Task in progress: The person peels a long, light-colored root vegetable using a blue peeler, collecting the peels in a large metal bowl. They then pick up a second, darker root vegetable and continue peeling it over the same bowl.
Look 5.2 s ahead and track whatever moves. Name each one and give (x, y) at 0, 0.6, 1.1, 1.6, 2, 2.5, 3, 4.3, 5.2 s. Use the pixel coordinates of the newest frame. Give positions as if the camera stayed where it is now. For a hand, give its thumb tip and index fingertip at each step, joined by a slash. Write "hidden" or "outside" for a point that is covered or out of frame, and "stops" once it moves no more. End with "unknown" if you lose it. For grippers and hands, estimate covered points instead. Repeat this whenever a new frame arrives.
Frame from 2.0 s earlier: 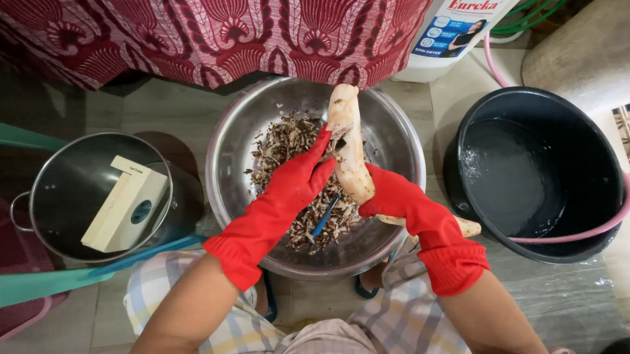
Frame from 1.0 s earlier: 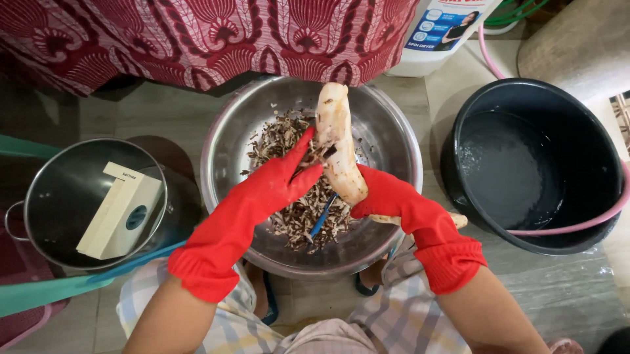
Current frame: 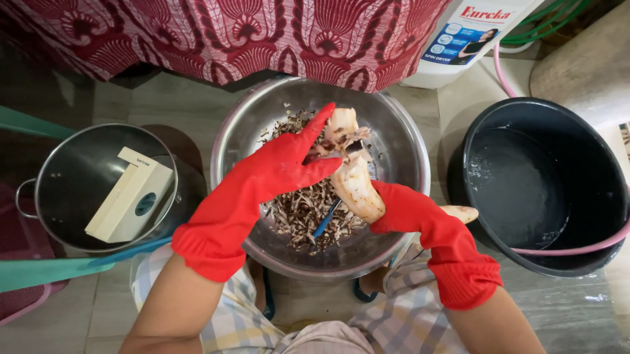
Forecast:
peeled light-colored root vegetable: (358, 195) (360, 195) (352, 198) (358, 200) (351, 196) (346, 183) (360, 170) (351, 167) (365, 167)
yellow-handled peeler: (330, 152) (332, 149) (279, 179) (326, 166) (286, 189) (310, 198) (336, 163) (343, 145) (355, 155)
left hand: (337, 165)/(330, 108) (344, 160)/(332, 105) (307, 109)/(301, 94) (333, 184)/(326, 128) (326, 132)/(314, 119) (358, 146)/(333, 126) (345, 174)/(337, 141) (348, 153)/(331, 125) (368, 167)/(354, 126)
right hand: (365, 236)/(364, 184) (366, 237)/(362, 184) (370, 247)/(359, 192) (370, 253)/(354, 224) (366, 249)/(350, 212) (328, 212)/(327, 181) (341, 201)/(350, 169) (336, 190)/(349, 153) (358, 178)/(375, 140)

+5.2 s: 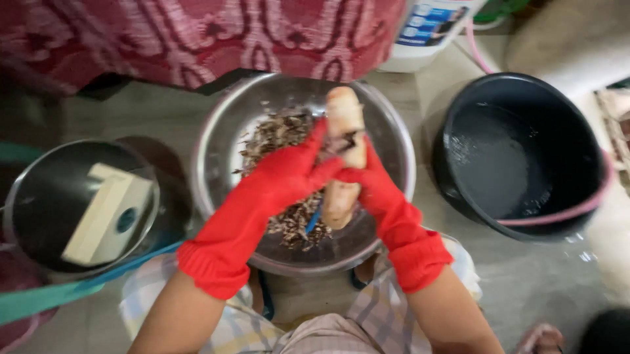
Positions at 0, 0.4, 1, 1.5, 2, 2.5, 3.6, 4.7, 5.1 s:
peeled light-colored root vegetable: (345, 159) (346, 164) (368, 162) (362, 160) (357, 163) (405, 158) (361, 156) (366, 154) (336, 176)
yellow-handled peeler: (333, 148) (323, 143) (319, 147) (343, 184) (331, 146) (262, 221) (271, 202) (322, 174) (311, 188)
left hand: (345, 159)/(330, 119) (329, 157)/(317, 116) (313, 155)/(318, 145) (343, 195)/(344, 160) (334, 157)/(331, 132) (289, 173)/(285, 180) (260, 150)/(264, 150) (327, 181)/(325, 187) (310, 195)/(307, 197)
right hand: (339, 171)/(353, 130) (327, 176)/(340, 132) (387, 142)/(358, 135) (395, 133)/(357, 136) (382, 127)/(350, 134) (465, 128)/(398, 123) (403, 137)/(411, 120) (392, 136)/(415, 126) (344, 160)/(373, 155)

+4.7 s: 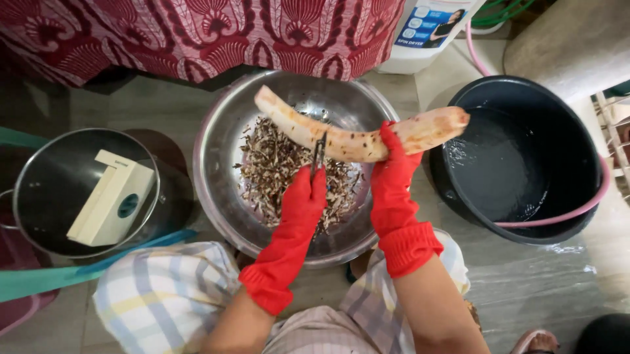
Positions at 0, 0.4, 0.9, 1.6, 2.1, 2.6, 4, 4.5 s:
peeled light-colored root vegetable: (359, 147) (332, 172) (333, 186) stops
yellow-handled peeler: (317, 165) (305, 179) (319, 188) (321, 184) (322, 195) hidden (325, 190) hidden
left hand: (321, 172)/(319, 178) (307, 189)/(303, 192) (324, 201)/(313, 196) (323, 202)/(316, 191) (330, 220)/(316, 217) (323, 240)/(306, 242) (326, 202)/(321, 206) (326, 205)/(319, 210)
right hand: (384, 129)/(407, 120) (340, 156)/(368, 152) (346, 181)/(369, 178) (349, 192)/(368, 188) (346, 192)/(367, 189) (343, 188)/(365, 190) (350, 182)/(370, 187) (351, 185)/(371, 191)

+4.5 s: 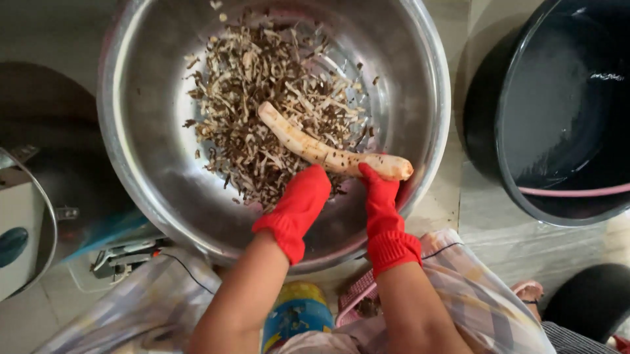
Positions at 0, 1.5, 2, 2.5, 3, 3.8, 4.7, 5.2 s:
peeled light-colored root vegetable: (335, 160) (336, 165) (356, 179) (352, 190) (337, 190) outside (439, 353) (428, 337)
slender peeled root half: hidden hidden (299, 142) (301, 150) (291, 161) outside (456, 331) (456, 325)
left hand: (323, 177)/(314, 178) (269, 172)/(252, 164) (294, 136)/(304, 123) (308, 167)/(303, 169) (315, 176)/(305, 167) outside/(559, 272) (381, 295)/(368, 250) (353, 312)/(344, 271)
right hand: (361, 161)/(387, 161) (365, 161)/(390, 159) (355, 165)/(370, 154) (361, 168)/(346, 166) (342, 167)/(326, 169) outside (418, 338)/(408, 345) (445, 340)/(435, 337)

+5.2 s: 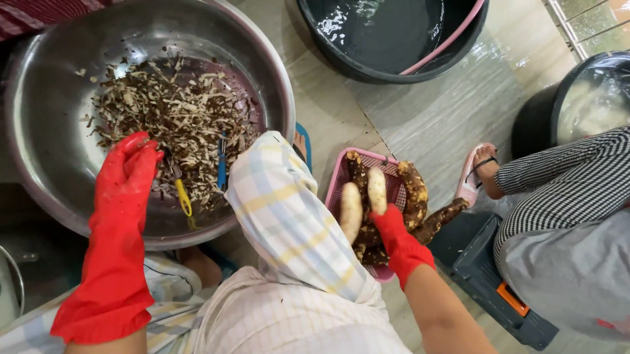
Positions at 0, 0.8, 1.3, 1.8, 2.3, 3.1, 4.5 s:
slender peeled root half: (377, 191) (374, 205) (374, 205) hidden hidden hidden hidden
blue-handled peeler: (222, 165) (222, 165) (222, 165) (222, 165) (222, 165) (222, 165) (220, 152)
curved dark unpeeled root vegetable: (414, 205) (408, 206) (409, 211) (448, 166) (270, 65) (152, 56) (153, 102)
left hand: (149, 150)/(143, 136) (133, 172)/(126, 163) (117, 175)/(118, 168) (117, 171)/(117, 163) (114, 156)/(120, 143) outside (223, 168)/(223, 172)
right hand: (370, 205)/(373, 213) (394, 197)/(420, 193) (392, 218)/(409, 214) (422, 167)/(463, 135) (266, 67)/outside (188, 56)/outside (187, 135)/(187, 91)

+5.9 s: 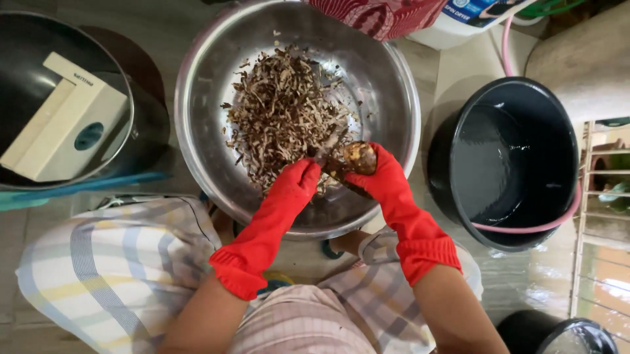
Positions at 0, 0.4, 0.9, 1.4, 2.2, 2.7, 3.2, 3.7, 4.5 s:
blue-handled peeler: (321, 157) (319, 178) (322, 180) (321, 178) (339, 168) (345, 160) (326, 172) (318, 167) (288, 180)
curved dark unpeeled root vegetable: (352, 163) (350, 163) (350, 164) (352, 163) (359, 160) (368, 162) (365, 161) (377, 159) (367, 162)
left hand: (316, 165)/(315, 163) (336, 184)/(334, 178) (335, 193)/(330, 179) (336, 191)/(330, 176) (350, 185)/(338, 183) (358, 166)/(344, 168) (337, 186)/(331, 179) (356, 168)/(343, 172) (349, 156)/(351, 164)
right hand: (341, 183)/(357, 152) (346, 185)/(357, 154) (343, 187)/(351, 158) (344, 182)/(352, 155) (353, 184)/(359, 154) (354, 180)/(364, 154) (359, 179)/(365, 153) (363, 175)/(374, 149) (359, 180)/(367, 153)

